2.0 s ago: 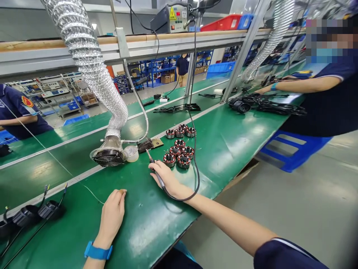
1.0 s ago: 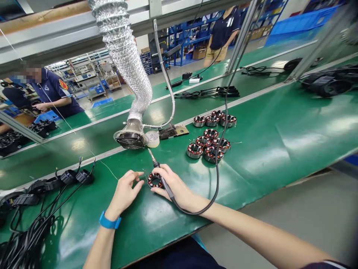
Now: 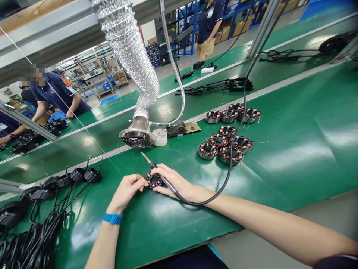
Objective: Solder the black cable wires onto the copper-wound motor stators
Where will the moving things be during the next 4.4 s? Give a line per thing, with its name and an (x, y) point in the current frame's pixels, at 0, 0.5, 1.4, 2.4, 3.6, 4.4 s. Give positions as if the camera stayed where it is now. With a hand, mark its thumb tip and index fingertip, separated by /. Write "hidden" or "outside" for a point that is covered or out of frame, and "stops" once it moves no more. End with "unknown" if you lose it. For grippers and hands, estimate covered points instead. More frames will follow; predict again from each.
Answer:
soldering iron: (162, 178) (165, 180) (162, 181) (151, 179) (154, 185) (156, 180)
black round motor housing with cable: (93, 176) (93, 176) hidden (131, 213) (141, 210) (134, 209)
left hand: (147, 179)/(147, 186) (146, 179)/(146, 185) (111, 158)/(107, 158) (141, 181)/(139, 182) (148, 191)/(148, 194) (143, 185)/(143, 187)
right hand: (156, 189)/(151, 177) (155, 188)/(150, 176) (154, 191)/(149, 177) (142, 177)/(138, 170) (143, 186)/(137, 178) (148, 182)/(144, 175)

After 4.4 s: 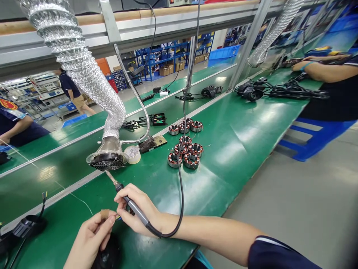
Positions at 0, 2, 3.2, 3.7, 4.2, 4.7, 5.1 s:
soldering iron: (131, 205) (129, 209) (143, 186) (142, 188) stops
thin silver solder wire: (78, 199) (78, 199) (67, 198) (69, 195) (73, 193) (74, 192) (76, 193)
right hand: (122, 211)/(117, 203) (122, 209)/(116, 206) (128, 187)/(125, 193) stops

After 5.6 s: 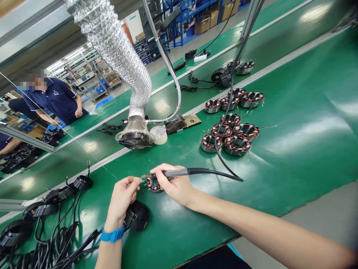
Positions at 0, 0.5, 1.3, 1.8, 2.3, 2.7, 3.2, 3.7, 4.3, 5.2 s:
soldering iron: (171, 173) (173, 173) (168, 175) (154, 176) (153, 177) (149, 182) (146, 185) (151, 183) (152, 186) (152, 179)
copper-wound motor stator: (155, 184) (155, 184) (155, 184) (152, 185) (151, 185) (150, 187) stops
black round motor housing with cable: (136, 216) (136, 216) (136, 216) (136, 217) (136, 218) (137, 221) (132, 225) (130, 220) (130, 222) (129, 216)
thin silver solder wire: (106, 170) (106, 168) (104, 168) (104, 170) (104, 170) (102, 172) (99, 175) (100, 173) (97, 173) (94, 173)
left hand: (143, 177)/(140, 185) (142, 177)/(140, 185) (142, 177)/(140, 183) (141, 177)/(140, 183) (142, 178)/(141, 185) (142, 181)/(141, 187) (143, 184)/(141, 192) (143, 187)/(140, 191) (144, 188)/(140, 191) (139, 187)/(137, 187)
right hand: (155, 170)/(150, 175) (156, 170)/(151, 174) (152, 170)/(146, 172) (147, 173)/(136, 166) (146, 174)/(135, 166) (145, 181)/(130, 174) (145, 186)/(129, 181) (144, 182)/(133, 179) (146, 183)/(132, 181) (143, 183)/(138, 176)

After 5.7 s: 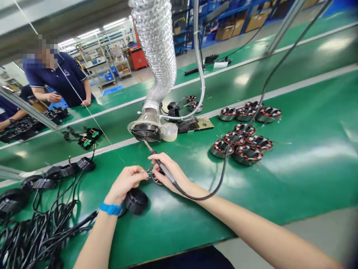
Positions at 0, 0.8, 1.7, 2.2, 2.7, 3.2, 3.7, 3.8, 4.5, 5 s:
soldering iron: (164, 169) (192, 177) (190, 168) (187, 169) (192, 169) (180, 176) (161, 173) (161, 175) (161, 178) (165, 180)
right hand: (153, 170)/(148, 161) (173, 169)/(167, 176) (172, 163)/(166, 169) (171, 164)/(165, 170) (172, 163)/(166, 169) (163, 167)/(157, 166) (154, 172)/(145, 163) (154, 172)/(144, 165) (155, 175)/(144, 167) (158, 181)/(147, 170)

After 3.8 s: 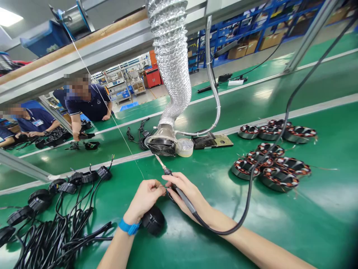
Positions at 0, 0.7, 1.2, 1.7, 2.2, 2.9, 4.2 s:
soldering iron: (178, 191) (179, 194) (184, 197) (178, 191) (188, 196) (213, 204) (215, 196)
right hand: (171, 188)/(162, 178) (173, 191)/(162, 181) (176, 197)/(165, 184) (175, 190)/(169, 181) (175, 200)/(173, 181) (191, 191)/(183, 190) (196, 184)/(188, 189)

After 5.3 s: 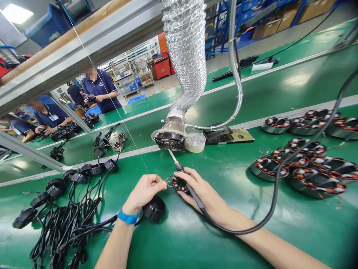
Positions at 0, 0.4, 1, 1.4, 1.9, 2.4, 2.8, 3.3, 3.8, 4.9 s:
soldering iron: (189, 186) (193, 187) (191, 187) (192, 187) (191, 186) (190, 188) (209, 186) (266, 184) (196, 193) (191, 186)
copper-wound motor stator: (181, 183) (183, 184) (182, 184) (182, 183) (181, 184) (179, 184) (159, 170) (149, 158) stops
copper-wound motor stator: (268, 169) (268, 169) (268, 169) (268, 169) (268, 169) (268, 169) (268, 169) (273, 166) (186, 185) (179, 186)
black round motor housing with cable: (154, 208) (154, 206) (154, 203) (155, 201) (157, 200) (159, 197) (145, 179) (139, 172) stops
thin silver solder wire: (141, 158) (155, 157) (160, 155) (159, 153) (158, 155) (159, 154) (127, 140) stops
left hand: (171, 183)/(166, 189) (174, 185)/(166, 188) (173, 180)/(165, 185) (172, 178)/(166, 184) (171, 174)/(168, 182) (174, 174)/(170, 174) (154, 158)/(150, 160) (138, 165)/(144, 167) (167, 180)/(166, 177) (168, 176)/(168, 177)
right hand: (183, 190)/(174, 175) (181, 193)/(178, 173) (182, 192)/(178, 173) (182, 192)/(178, 173) (181, 192)/(178, 173) (180, 192)/(177, 174) (197, 185)/(196, 169) (258, 177)/(250, 162) (195, 197)/(183, 191) (181, 196)/(177, 178)

